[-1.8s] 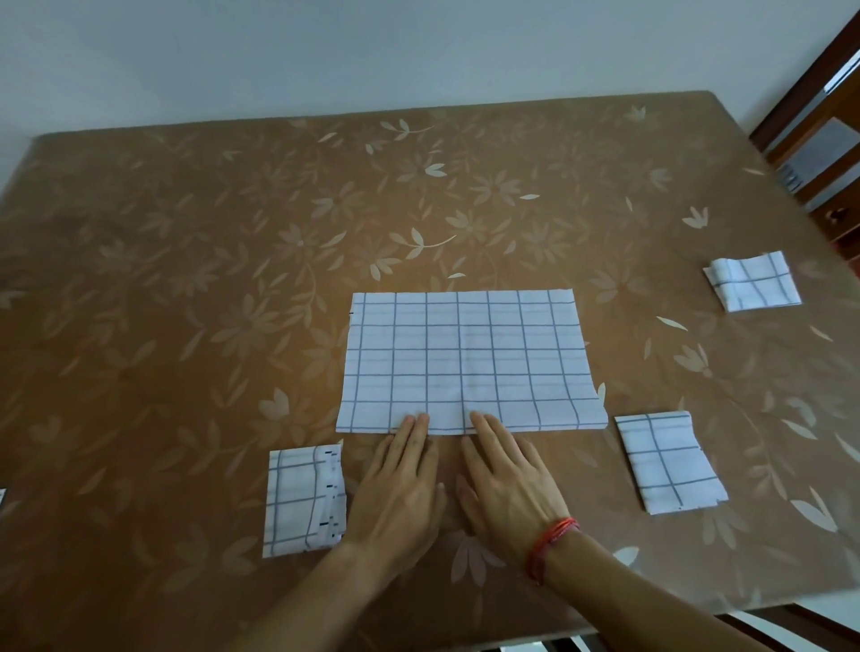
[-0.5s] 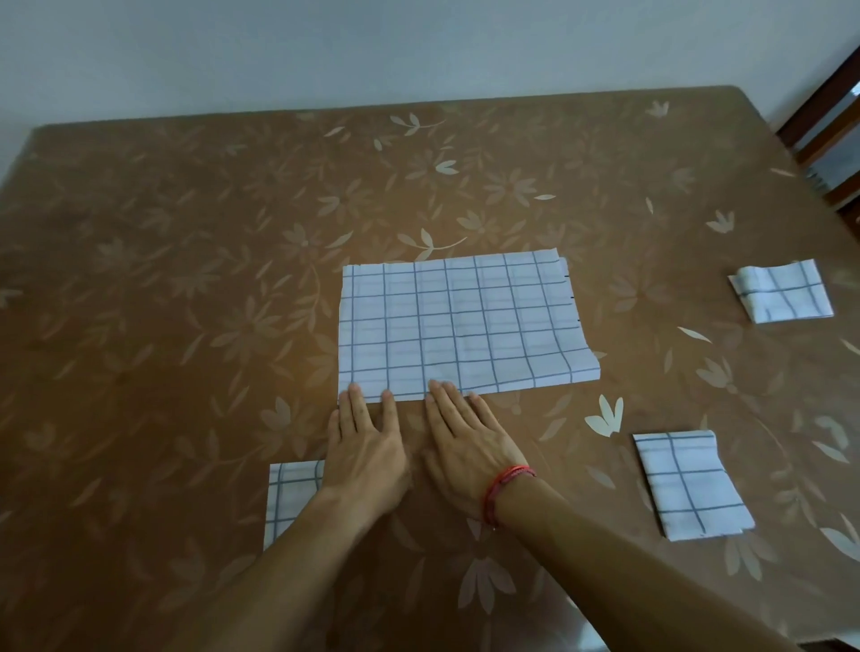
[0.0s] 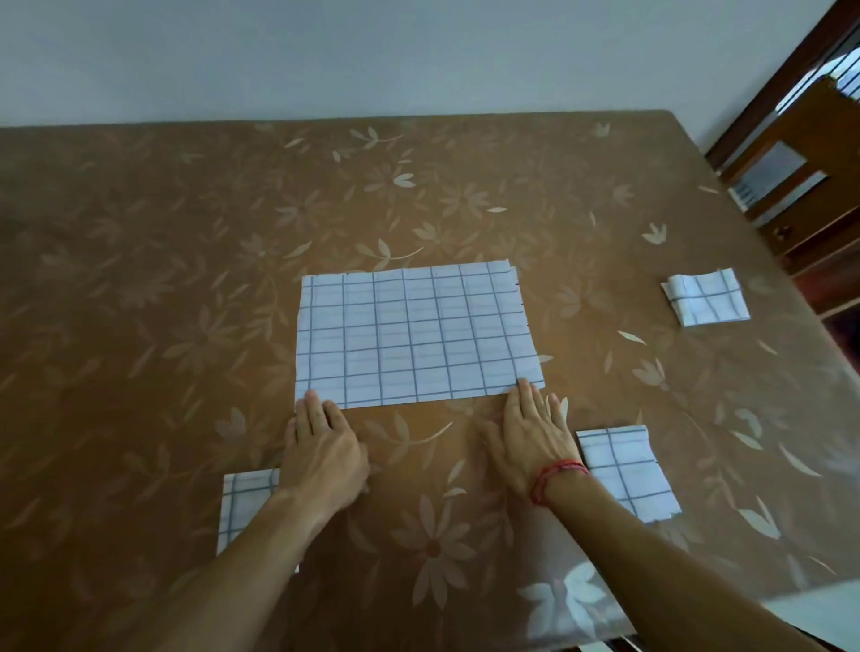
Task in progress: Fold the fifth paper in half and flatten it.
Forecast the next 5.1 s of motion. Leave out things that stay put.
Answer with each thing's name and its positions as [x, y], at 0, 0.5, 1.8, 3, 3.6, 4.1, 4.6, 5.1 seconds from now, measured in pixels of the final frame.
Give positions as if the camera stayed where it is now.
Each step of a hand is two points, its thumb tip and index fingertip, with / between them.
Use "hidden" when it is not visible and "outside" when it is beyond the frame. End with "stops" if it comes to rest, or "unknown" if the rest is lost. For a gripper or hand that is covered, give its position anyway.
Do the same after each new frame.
white grid-patterned paper: [414, 335] [414, 331] [423, 336] hidden [458, 374] [453, 361] [445, 355] [443, 350]
left hand: [359, 434]/[324, 394] [372, 413]/[364, 412] [410, 434]/[414, 392] unknown
right hand: [481, 413]/[515, 382] [506, 378]/[515, 378] [518, 339]/[528, 343] unknown

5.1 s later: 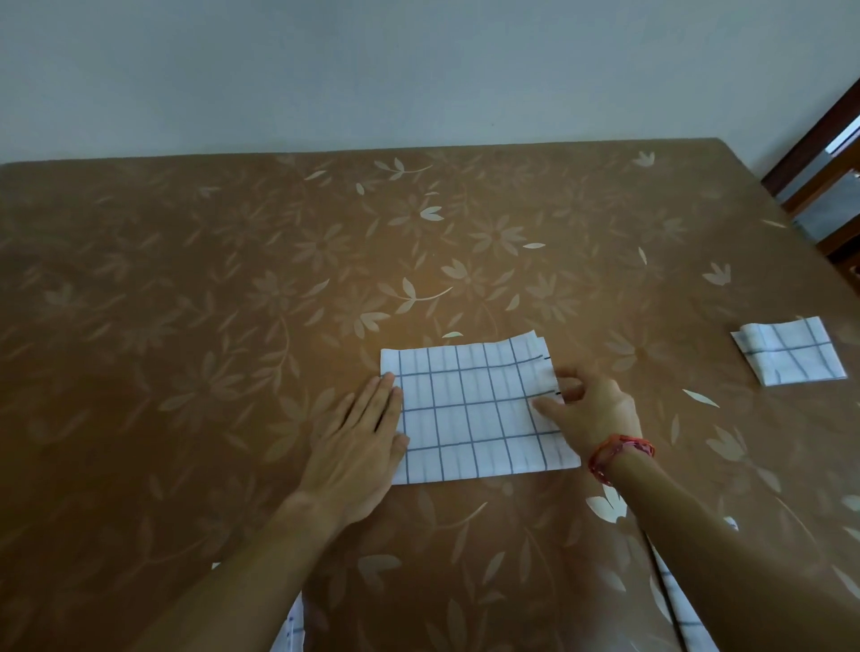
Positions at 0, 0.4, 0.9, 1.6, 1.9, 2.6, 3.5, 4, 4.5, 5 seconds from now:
left hand: [400, 430]/[390, 396] [400, 438]/[394, 394] [397, 416]/[385, 378] [401, 407]/[385, 355] [401, 402]/[387, 354] [412, 402]/[387, 355] [433, 471]/[436, 457] [430, 468]/[437, 444] stops
right hand: [539, 397]/[551, 374] [415, 463]/[416, 421] [405, 475]/[416, 427] [385, 494]/[409, 434] [360, 541]/[399, 474] [422, 509]/[457, 435] [540, 427]/[550, 455] [561, 405]/[571, 416] [539, 404]/[563, 414] [525, 403]/[541, 400]

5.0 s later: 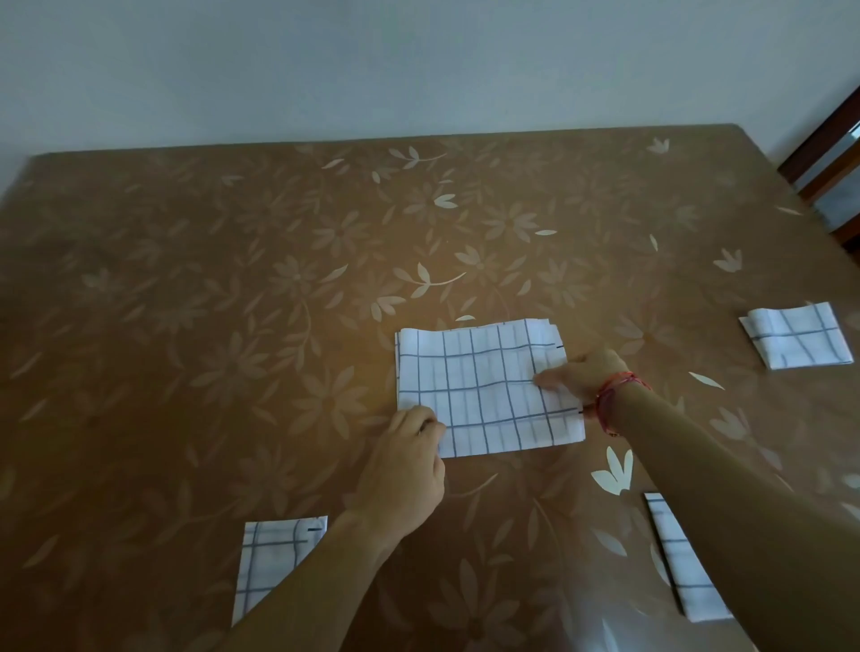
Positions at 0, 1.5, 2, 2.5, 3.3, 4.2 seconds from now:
white grid-patterned paper: [485, 387] [475, 394] [477, 428] [470, 443] [461, 423] [489, 406]
left hand: [441, 445]/[451, 419] [481, 488]/[472, 438] [446, 477]/[474, 440] [409, 507]/[423, 475] [401, 459]/[396, 408] [412, 465]/[396, 408]
right hand: [534, 382]/[550, 380] [531, 425]/[530, 428] unknown

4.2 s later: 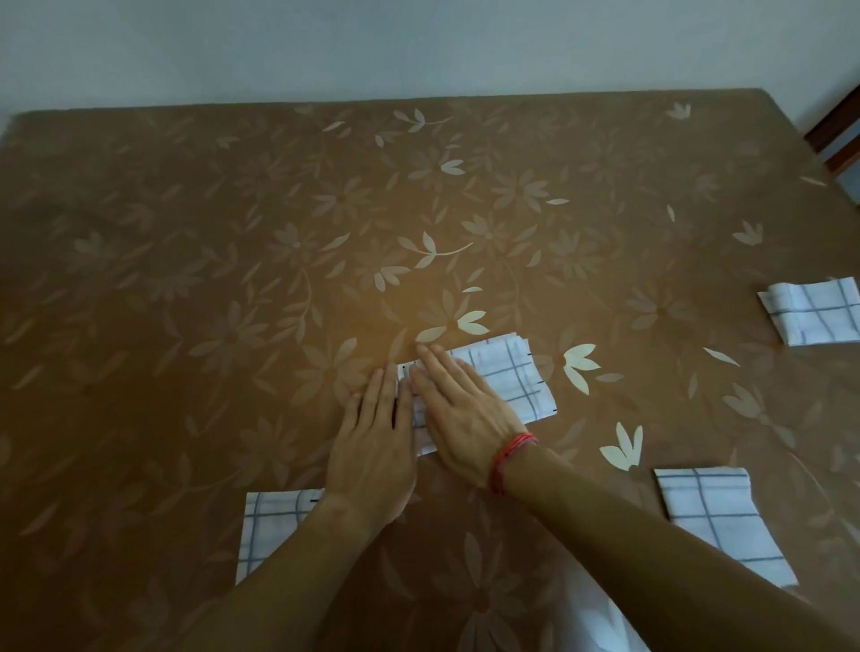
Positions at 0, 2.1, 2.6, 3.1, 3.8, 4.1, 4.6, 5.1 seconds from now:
white grid-patterned paper: [497, 379] [476, 392] [501, 387] [494, 404] [491, 385] [486, 381] [493, 378] [522, 359]
left hand: [417, 438]/[400, 381] [406, 398]/[402, 337] [461, 446]/[465, 396] [461, 443]/[459, 425] [449, 409]/[447, 394] [445, 393]/[437, 377] [443, 391]/[451, 354] [450, 382]/[454, 346]
right hand: [426, 409]/[418, 365] [488, 353]/[483, 353] [522, 406]/[528, 408] [563, 443]/[523, 403] [525, 403]/[537, 418] [522, 383]/[523, 380] [523, 373]/[531, 359] [481, 374]/[477, 347]

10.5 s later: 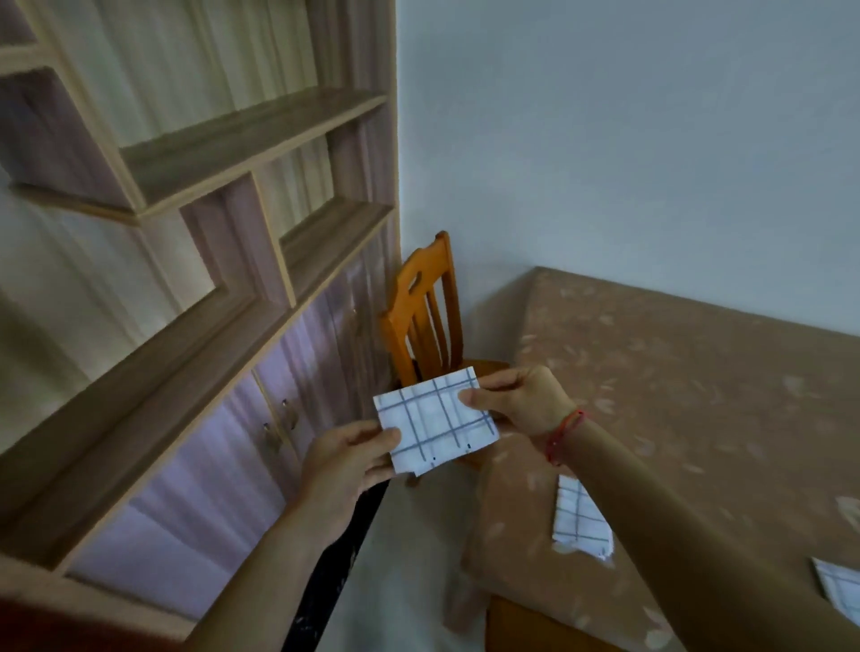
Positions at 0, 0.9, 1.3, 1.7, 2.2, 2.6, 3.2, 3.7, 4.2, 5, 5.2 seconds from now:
white grid-patterned paper: [435, 421] [556, 352] [577, 353] [587, 338] stops
left hand: [397, 433]/[402, 427] [523, 340]/[526, 338] [550, 337]/[548, 334] [563, 329]/[565, 326] [565, 323]/[567, 322] [577, 310]/[583, 305] [576, 328]/[584, 314] [570, 329]/[576, 320] [565, 305]/[569, 305] [561, 307]/[563, 317] [562, 311]/[565, 320]
right hand: [463, 397]/[463, 392] [587, 351]/[592, 353] [602, 353]/[604, 354] [611, 338]/[610, 335] [612, 332]/[611, 330] [613, 324]/[610, 319] [587, 332]/[599, 319] [595, 345]/[609, 329] [624, 314]/[620, 330] [628, 314]/[615, 326] [629, 311]/[615, 324]

